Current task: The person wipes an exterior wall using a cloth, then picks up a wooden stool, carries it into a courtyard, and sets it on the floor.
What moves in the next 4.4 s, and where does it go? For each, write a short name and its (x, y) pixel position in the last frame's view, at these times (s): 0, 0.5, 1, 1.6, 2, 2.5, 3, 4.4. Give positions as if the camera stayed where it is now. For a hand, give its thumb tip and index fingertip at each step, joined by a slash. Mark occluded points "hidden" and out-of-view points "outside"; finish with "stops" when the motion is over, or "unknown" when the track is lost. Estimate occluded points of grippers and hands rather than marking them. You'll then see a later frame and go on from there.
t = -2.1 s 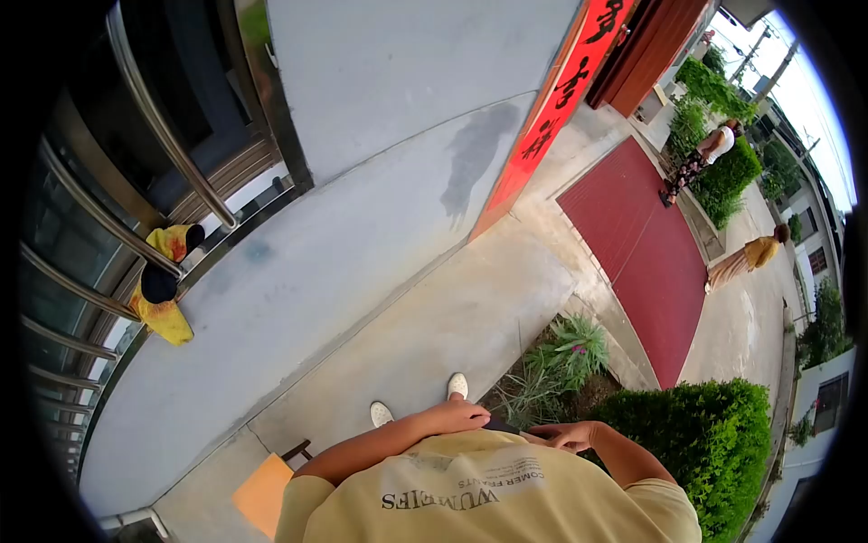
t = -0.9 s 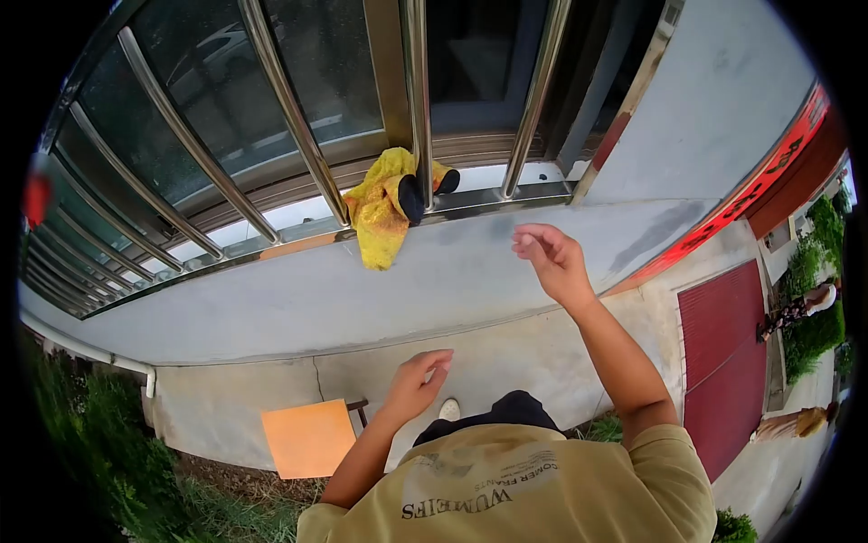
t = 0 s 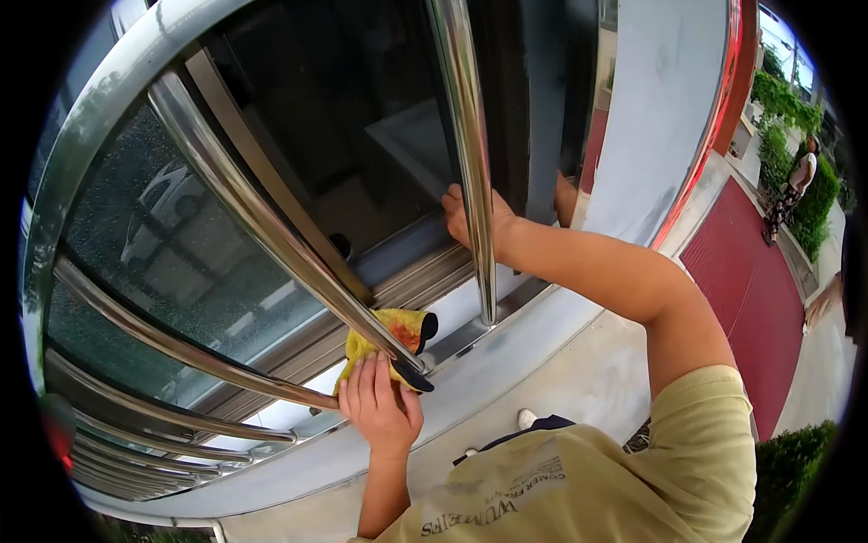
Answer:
navy and yellow cloth: (391, 345) (382, 355) (400, 472) (576, 382) (520, 313) (533, 368) (500, 307) (485, 358)
left hand: (401, 387)/(383, 357) (387, 394)/(377, 368) (383, 496)/(351, 485) (399, 454)/(409, 444) (399, 466)/(402, 452) (412, 441)/(413, 428) (460, 444)/(467, 430) (431, 536)/(426, 526)
right hand: (469, 230)/(465, 222) (470, 241)/(460, 228) (408, 488)/(386, 413) (592, 380)/(586, 367) (514, 335)/(514, 316) (556, 363)/(550, 343) (514, 316)/(511, 298) (478, 374)/(485, 354)

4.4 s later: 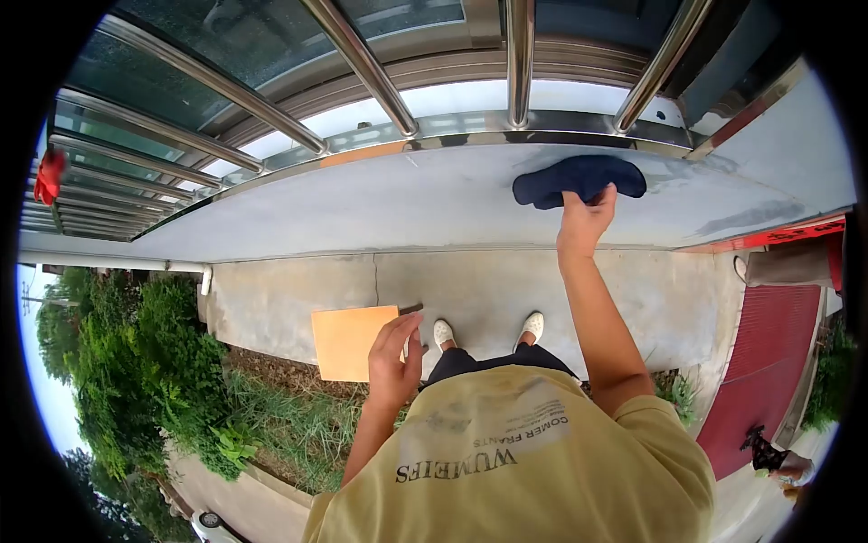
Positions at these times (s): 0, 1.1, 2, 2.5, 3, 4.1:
navy and yellow cloth: (579, 181) (391, 192) (678, 197) (417, 214) (508, 202) (578, 196)
left hand: (415, 335)/(418, 319) (285, 277)/(282, 259) (407, 45)/(392, 31) (415, 50)/(395, 31) (415, 55)/(396, 39) (418, 59)/(402, 46)
right hand: (571, 185)/(590, 169) (388, 195)/(397, 188) (675, 201)/(693, 197) (451, 203)/(444, 201) (509, 191)/(520, 195) (555, 198)/(573, 197)

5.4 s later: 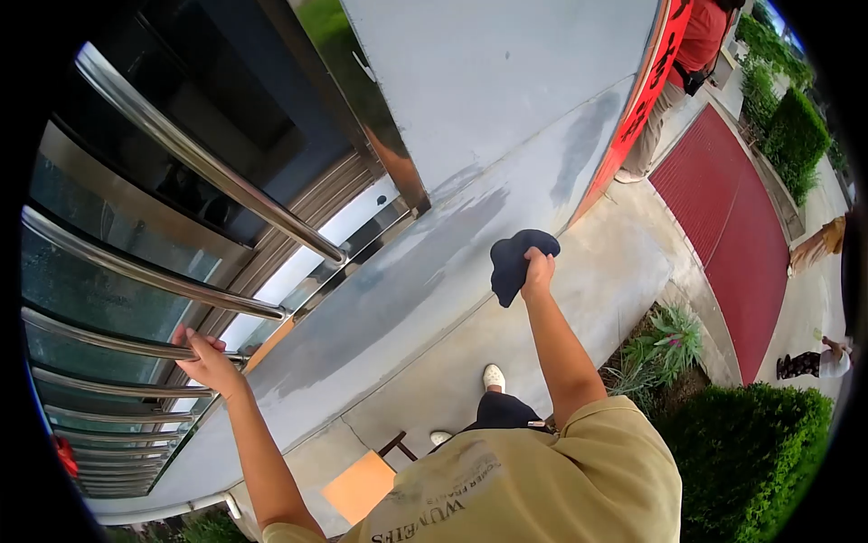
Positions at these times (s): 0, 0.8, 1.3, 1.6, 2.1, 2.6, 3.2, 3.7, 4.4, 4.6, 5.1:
navy and yellow cloth: (518, 262) (617, 193) (614, 117) (604, 235) (567, 125) (315, 367) (230, 498) (232, 460) (233, 469) (242, 462) (244, 465)
left hand: (190, 330)/(184, 325) (189, 333)/(185, 327) (186, 338)/(184, 331) (187, 339)/(187, 334) (198, 334)/(189, 330) (436, 531)/(427, 526) (401, 537)/(395, 533) (362, 535)/(360, 532) outside outside outside
right hand: (528, 252)/(532, 248) (624, 185)/(629, 177) (609, 123)/(616, 114) (610, 212)/(609, 212) (564, 119)/(561, 97) (304, 373)/(289, 350) (224, 491)/(210, 493) (229, 455)/(228, 454) (222, 462)/(219, 462) (234, 459)/(231, 458) (230, 457)/(227, 452)

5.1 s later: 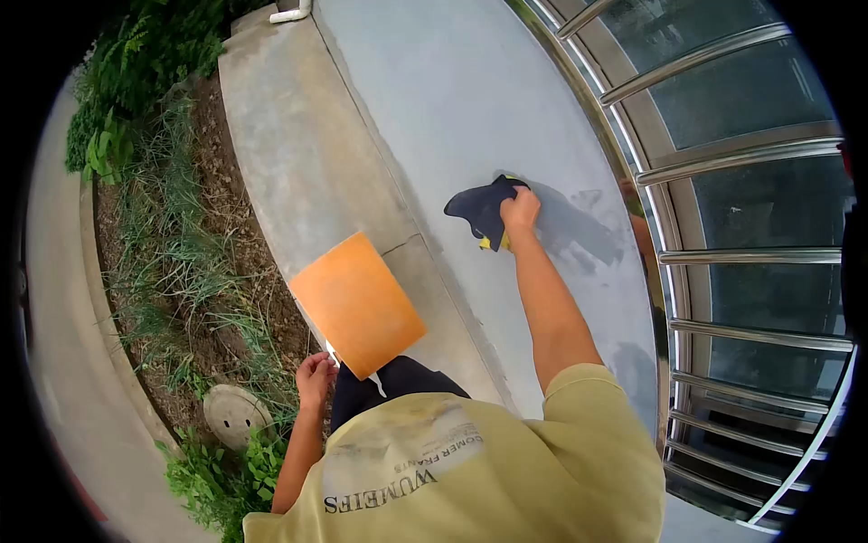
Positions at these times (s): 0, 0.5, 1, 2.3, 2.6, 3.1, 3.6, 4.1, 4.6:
left hand: (324, 360)/(327, 354) (328, 354)/(331, 350) (345, 344)/(348, 340) (329, 349)/(333, 344) (331, 345)/(335, 339) (328, 351)/(332, 346) (330, 361)/(334, 356) stops
right hand: (512, 199)/(514, 188) (510, 196)/(511, 184) (516, 203)/(515, 204) (532, 212)/(530, 206) (521, 211)/(519, 207) (526, 211)/(527, 206) (525, 212)/(522, 208) (506, 212)/(506, 211) (538, 206)/(535, 204)

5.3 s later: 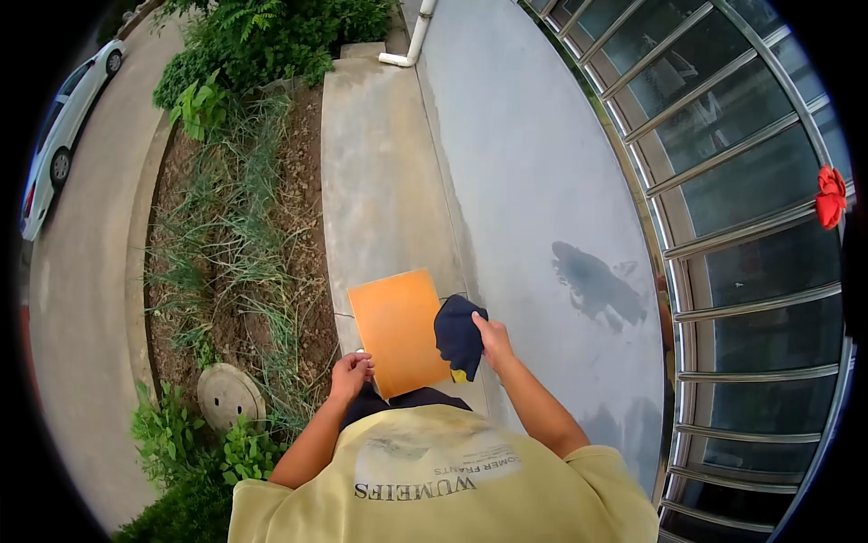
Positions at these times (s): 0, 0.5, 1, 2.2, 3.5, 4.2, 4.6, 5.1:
navy and yellow cloth: (458, 337) (384, 346) (407, 413) (571, 282) (546, 174) (564, 190) (579, 216) (489, 124)
left hand: (364, 361)/(369, 357) (375, 338)/(395, 349) (405, 393)/(415, 397) (440, 216)/(448, 214) (432, 85)/(434, 90) (522, 68)/(524, 73) (533, 76)/(540, 79) (557, 31)/(565, 33)
right hand: (475, 313)/(468, 323) (373, 380)/(387, 379) (410, 425)/(420, 417) (593, 292)/(587, 286) (558, 173)/(561, 188) (563, 190)/(579, 203) (581, 207)/(585, 237) (493, 122)/(502, 137)

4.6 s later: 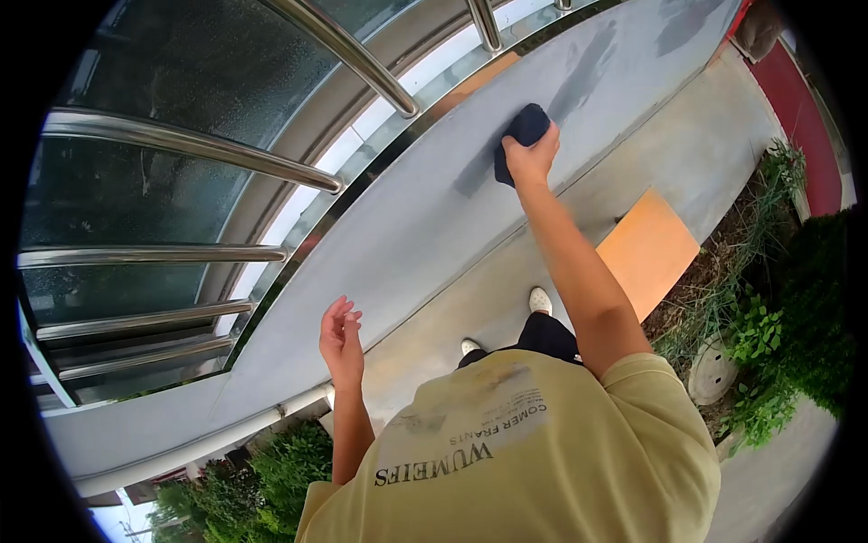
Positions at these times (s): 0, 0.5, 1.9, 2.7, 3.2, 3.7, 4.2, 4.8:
navy and yellow cloth: (522, 138) (419, 306) (437, 250) (369, 324) (375, 355) (283, 355) (273, 363) (256, 392)
left hand: (349, 314)/(343, 298) (244, 326)/(240, 316) (280, 305)/(256, 292) (275, 306)/(255, 295) (289, 362)/(271, 354) (347, 409)/(345, 402) (334, 415)/(333, 408) (334, 425)/(333, 418)
right hand: (508, 140)/(546, 120) (415, 304)/(422, 280) (436, 252)/(448, 236) (374, 332)/(359, 309) (381, 363)/(369, 330) (287, 365)/(272, 335) (271, 368)/(258, 341) (253, 394)/(245, 380)

